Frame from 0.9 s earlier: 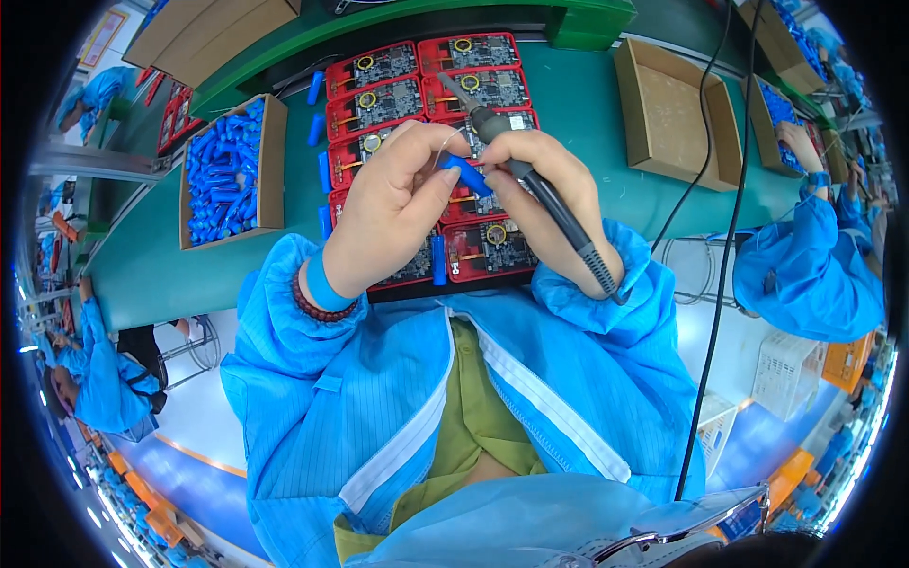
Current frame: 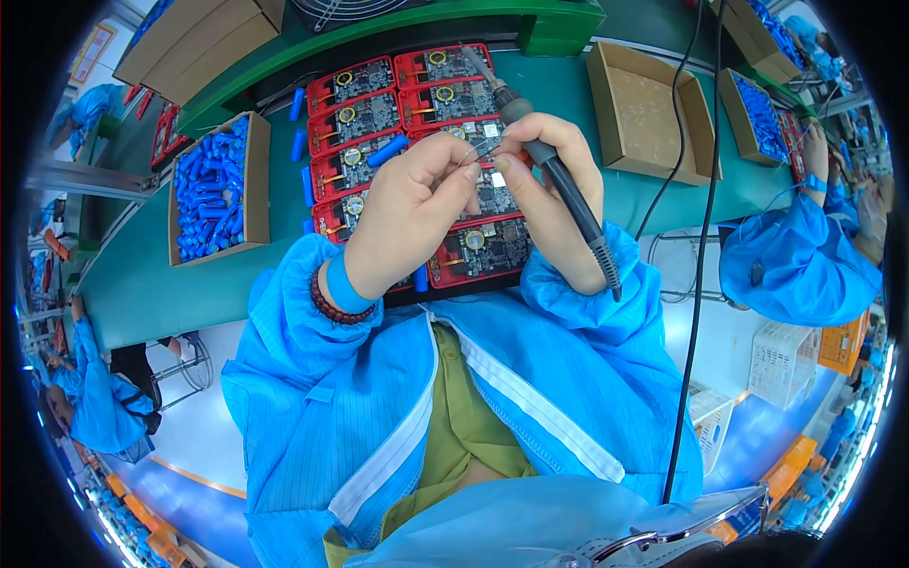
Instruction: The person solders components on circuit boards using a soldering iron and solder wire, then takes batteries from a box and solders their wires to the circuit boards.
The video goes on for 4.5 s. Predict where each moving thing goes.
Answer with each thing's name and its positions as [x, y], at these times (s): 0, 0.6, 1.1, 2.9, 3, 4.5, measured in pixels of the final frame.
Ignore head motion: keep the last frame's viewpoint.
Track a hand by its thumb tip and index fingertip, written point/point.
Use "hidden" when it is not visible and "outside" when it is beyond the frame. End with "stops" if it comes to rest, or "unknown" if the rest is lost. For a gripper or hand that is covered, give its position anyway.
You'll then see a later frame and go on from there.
soldering iron: [545, 159] [548, 155] [580, 162] [517, 81] [517, 82] [529, 80]
blue cylindrical battery with wires: [388, 151] [389, 148] hidden [399, 164] stops
thin solder wire: [483, 151] [490, 161] hidden [327, 139] stops
left hand: [473, 172]/[477, 174] [469, 168]/[466, 163] [427, 135]/[426, 141] [419, 93]/[411, 97] stops
right hand: [501, 163]/[511, 132] [509, 162]/[517, 134] [551, 152]/[553, 137] [480, 72]/[475, 79] [478, 74]/[474, 81] [486, 72]/[479, 76]

